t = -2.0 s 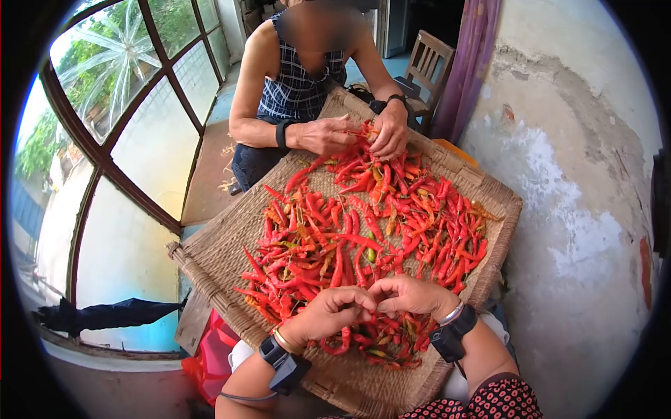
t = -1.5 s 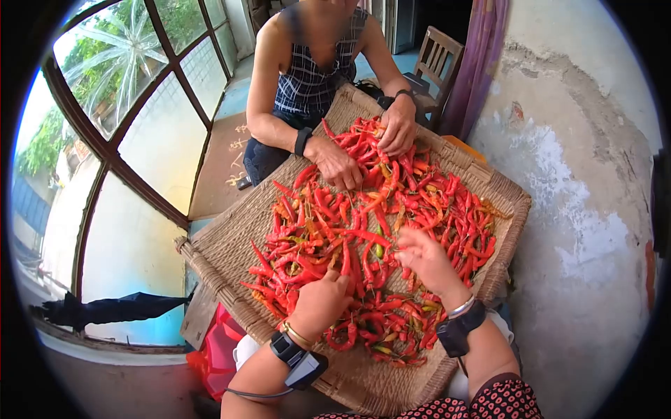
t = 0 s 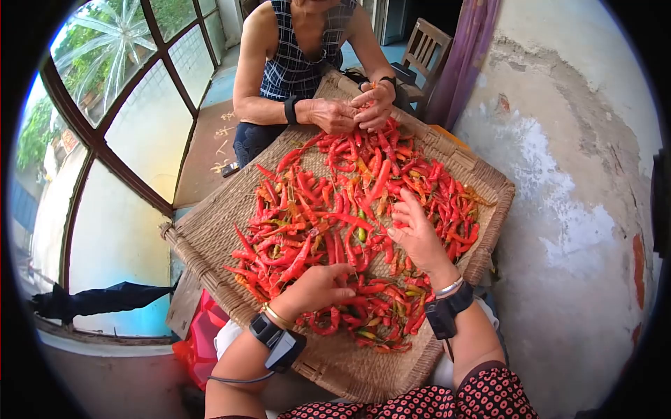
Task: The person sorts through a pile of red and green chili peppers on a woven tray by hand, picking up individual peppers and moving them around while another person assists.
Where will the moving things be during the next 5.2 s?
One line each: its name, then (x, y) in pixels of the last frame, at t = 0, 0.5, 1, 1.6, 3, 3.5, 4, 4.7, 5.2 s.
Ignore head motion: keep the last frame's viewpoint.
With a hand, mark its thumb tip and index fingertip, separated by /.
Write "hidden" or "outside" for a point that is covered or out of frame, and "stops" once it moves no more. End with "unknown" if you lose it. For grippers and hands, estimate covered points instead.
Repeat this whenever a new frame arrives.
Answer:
red chili pepper: hidden (359, 269) (354, 222) hidden hidden hidden hidden hidden hidden
red chili pepper: hidden hidden hidden hidden (349, 254) (370, 227) hidden hidden hidden
left hand: (350, 294)/(350, 267) (352, 279)/(355, 276) (313, 249)/(307, 239) (312, 249)/(301, 235) (330, 255)/(331, 245) (336, 264)/(331, 256) (343, 282)/(343, 271) (344, 291)/(346, 276) (347, 292)/(346, 284)
right hand: (388, 229)/(397, 197) (355, 279)/(346, 268) (385, 229)/(379, 213) (364, 263)/(363, 250) (358, 260)/(352, 248) (392, 226)/(388, 210) (357, 278)/(350, 266) (371, 218)/(366, 196) (371, 245)/(365, 234)

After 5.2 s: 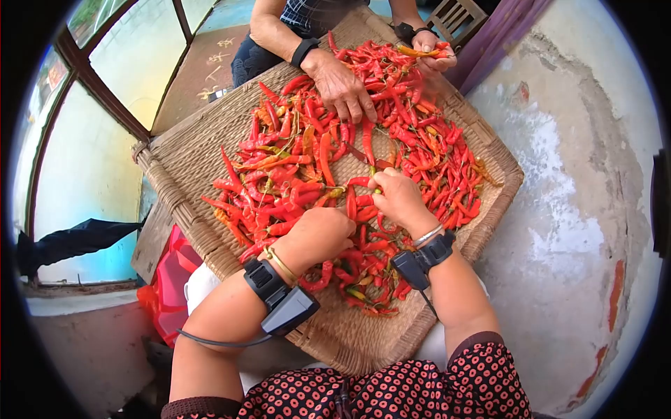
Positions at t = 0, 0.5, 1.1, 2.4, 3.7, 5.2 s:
green chili pepper: (374, 182) (371, 186) (364, 196) (364, 118) stops
red chili pepper: hidden hidden hidden (342, 199) (395, 134) hidden
left hand: (346, 243)/(345, 235) (372, 219)/(357, 207) (342, 216)/(342, 202) (338, 175)/(334, 177) (334, 199)/(336, 195) (346, 224)/(343, 218)
right hand: (376, 195)/(372, 181) (372, 204)/(367, 200) (385, 177)/(382, 164) (350, 214)/(342, 209) (400, 156)/(391, 139) (385, 197)/(388, 205)

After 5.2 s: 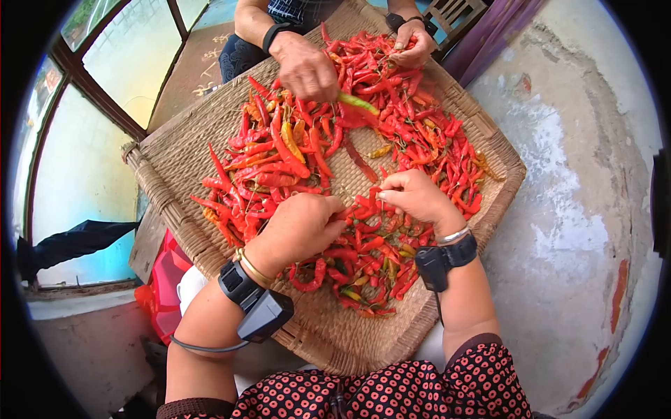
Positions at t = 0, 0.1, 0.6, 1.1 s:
long red chili pepper: hidden (349, 211) (341, 209) (334, 205)
left hand: (337, 223)/(334, 217) (343, 221)/(338, 218) (332, 179)/(337, 181) (329, 178)/(335, 184)
right hand: (379, 194)/(383, 202) (391, 175)/(385, 181) (354, 206)/(337, 188) (379, 189)/(376, 192)

